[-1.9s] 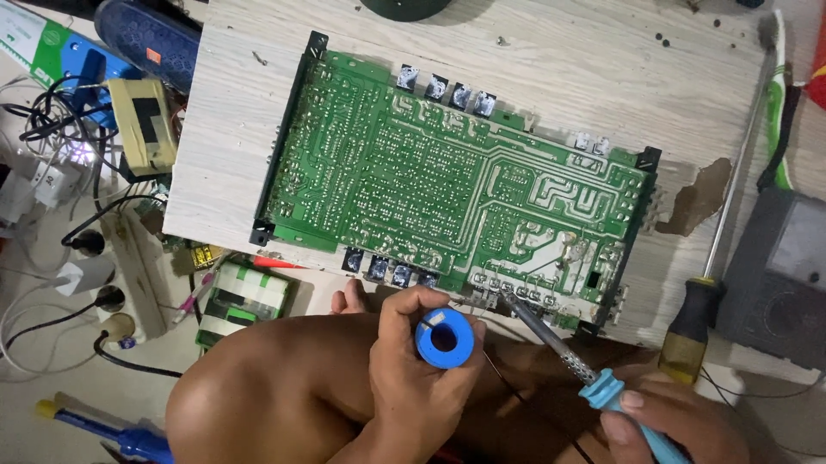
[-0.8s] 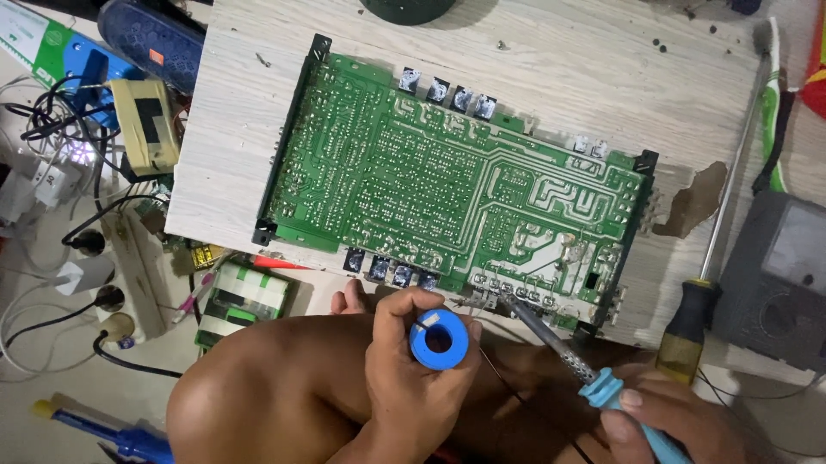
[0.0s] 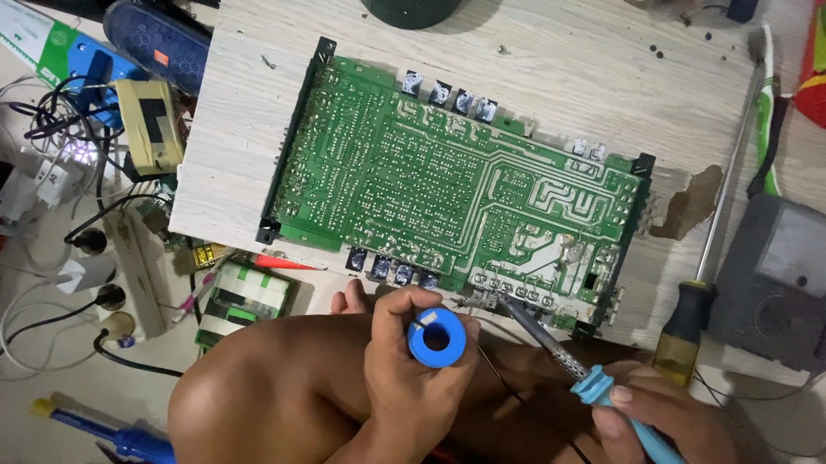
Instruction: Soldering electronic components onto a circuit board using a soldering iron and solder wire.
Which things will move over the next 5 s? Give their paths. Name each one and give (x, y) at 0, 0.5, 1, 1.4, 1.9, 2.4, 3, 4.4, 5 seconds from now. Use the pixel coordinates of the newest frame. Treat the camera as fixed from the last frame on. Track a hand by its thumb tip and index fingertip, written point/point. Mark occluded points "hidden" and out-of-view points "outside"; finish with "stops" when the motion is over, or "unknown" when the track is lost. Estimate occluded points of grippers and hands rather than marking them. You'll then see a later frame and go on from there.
blue solder wire spool: (436, 338) (434, 338) (409, 343) (396, 345) (195, 246) (273, 132) (353, 68) (392, 286) (429, 304)
light blue soldering iron: (592, 385) (589, 384) (642, 400) (690, 383) (825, 338) (764, 213) (746, 295) (767, 296) (653, 328)
large green circuit board: (454, 193) (454, 193) (454, 193) (454, 193) (454, 193) (462, 209) (505, 212) (517, 177) (517, 177)
left hand: (472, 331)/(431, 303) (474, 331)/(429, 304) (455, 328)/(408, 312) (443, 328)/(394, 312) (287, 240)/(211, 201) (331, 141)/(298, 108) (398, 81)/(364, 43) (432, 293)/(408, 261) (461, 316)/(437, 272)
right hand: (605, 416)/(613, 377) (599, 407)/(607, 377) (666, 402)/(644, 401) (720, 385)/(669, 376) outside (807, 218)/(805, 229) (789, 298)/(776, 296) (798, 333)/(806, 303) (681, 338)/(675, 320)

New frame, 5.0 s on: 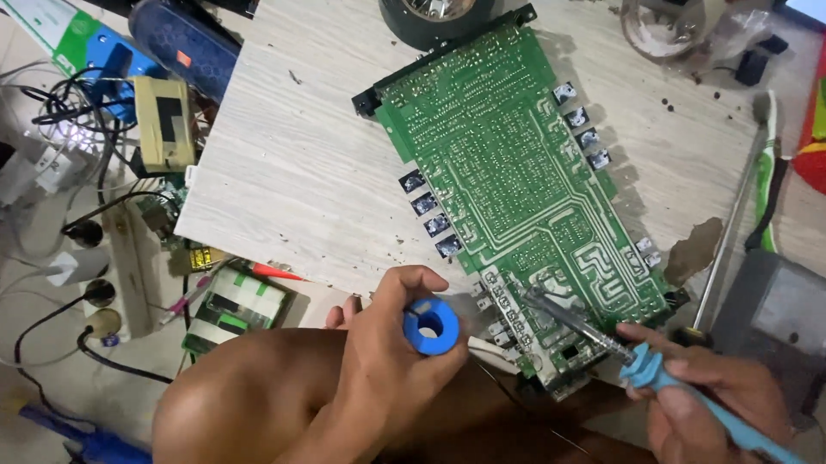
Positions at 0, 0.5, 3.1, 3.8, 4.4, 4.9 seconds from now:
blue solder wire spool: (430, 326) (433, 323) hidden (406, 306) (402, 309) (419, 320)
light blue soldering iron: (644, 367) (634, 384) hidden (701, 356) outside (749, 373)
right hand: (671, 380)/(666, 361) (665, 424)/(660, 373) (411, 111)/(394, 109) (696, 392)/(722, 374) (806, 407)/outside (763, 401)/(788, 394)

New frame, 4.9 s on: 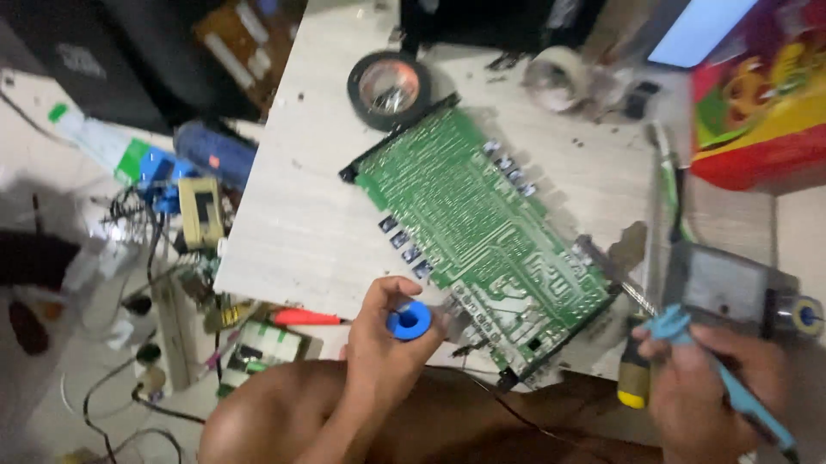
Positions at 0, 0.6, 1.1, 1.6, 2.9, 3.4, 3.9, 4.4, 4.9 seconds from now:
light blue soldering iron: (671, 325) (584, 357) (572, 355) (569, 358) (593, 366) (623, 405) (633, 414) (635, 406) (635, 391)
left hand: (442, 319)/(416, 298) (447, 327)/(423, 298) (452, 328)/(426, 298) (453, 326)/(427, 299) (448, 333)/(427, 300) (453, 332)/(428, 300) (453, 334)/(425, 301) (450, 327)/(422, 299) (445, 328)/(419, 299)
right hand: (685, 344)/(702, 336) (598, 371)/(592, 367) (594, 374)/(587, 346) (591, 376)/(585, 349) (614, 389)/(600, 338) (650, 397)/(621, 365) (664, 416)/(634, 379) (660, 399)/(637, 359) (666, 398)/(635, 390)

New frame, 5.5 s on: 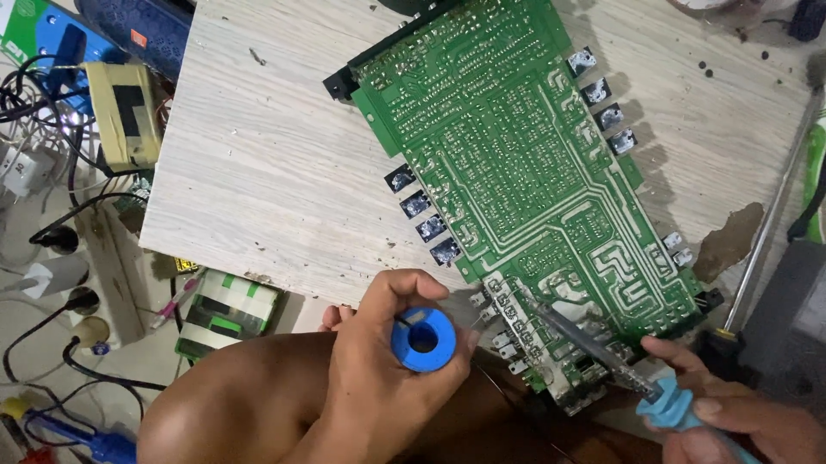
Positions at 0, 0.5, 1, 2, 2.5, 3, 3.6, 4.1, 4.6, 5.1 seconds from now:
blue solder wire spool: (422, 339) (433, 347) (426, 332) (441, 352) (441, 348) (438, 343) (379, 311) (328, 263) (344, 267) (344, 267)
light blue soldering iron: (667, 402) (678, 401) (670, 391) (693, 399) (682, 400) (689, 396) (718, 380) outside outside outside
left hand: (475, 346)/(440, 302) (474, 363)/(452, 310) (476, 348)/(444, 303) (479, 374)/(465, 322) (483, 364)/(462, 315) (487, 356)/(456, 312) (437, 304)/(391, 276) (350, 284)/(310, 244) outside/(233, 443) outside
right hand: (707, 413)/(675, 376) (705, 387)/(662, 367) (701, 389)/(667, 357) (724, 409)/(713, 389) (719, 422)/(719, 381) (722, 397)/(683, 360) (757, 396)/(707, 408) outside outside outside

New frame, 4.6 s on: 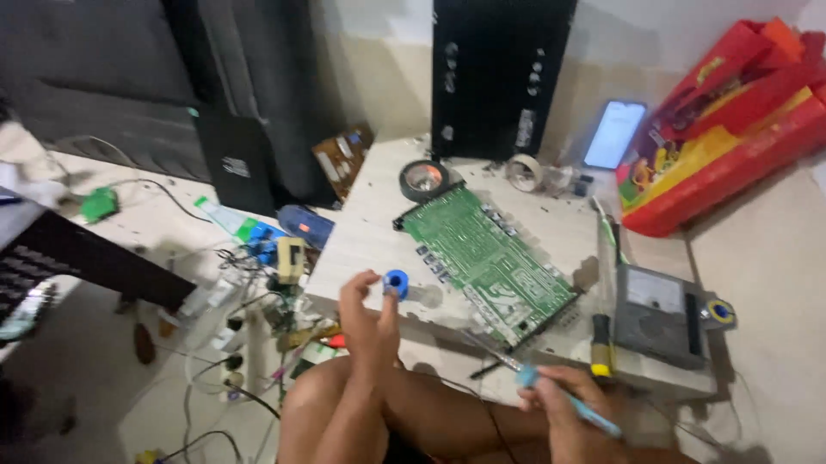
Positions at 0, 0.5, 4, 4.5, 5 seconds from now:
light blue soldering iron: (529, 378) (560, 370) (368, 137) (358, 146) (359, 143)
left hand: (388, 288)/(376, 276) (465, 360)/(475, 328) (390, 144)/(382, 158) (377, 160)/(372, 171) (394, 157)/(384, 161)
right hand: (544, 382)/(543, 373) (583, 369)/(570, 381) unknown

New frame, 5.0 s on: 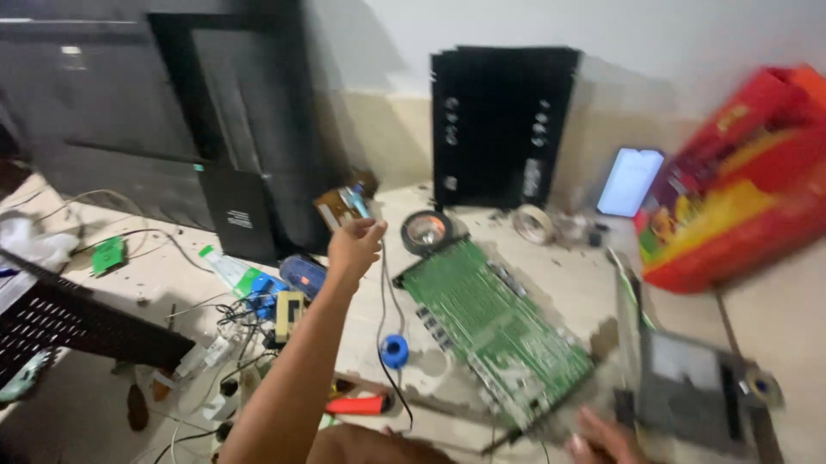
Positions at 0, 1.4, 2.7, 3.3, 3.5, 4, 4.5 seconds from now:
blue solder wire spool: (394, 351) (335, 315) (350, 313) stops
small clear plastic bag: (570, 228) (570, 228) (570, 228) (570, 228) (563, 219) (594, 249) (555, 353)
left hand: (382, 221)/(375, 224) (354, 312)/(335, 303) (358, 317)/(334, 296) (426, 293)/(416, 276) (427, 289)/(420, 274) (432, 301)/(432, 287) (544, 342)/(550, 330)
right hand: (578, 441)/(585, 410) (576, 447)/(580, 420) (573, 418)/(578, 396) (590, 236)/(572, 208) (579, 227)/(570, 212) (629, 248)/(625, 244) (595, 347)/(592, 337)

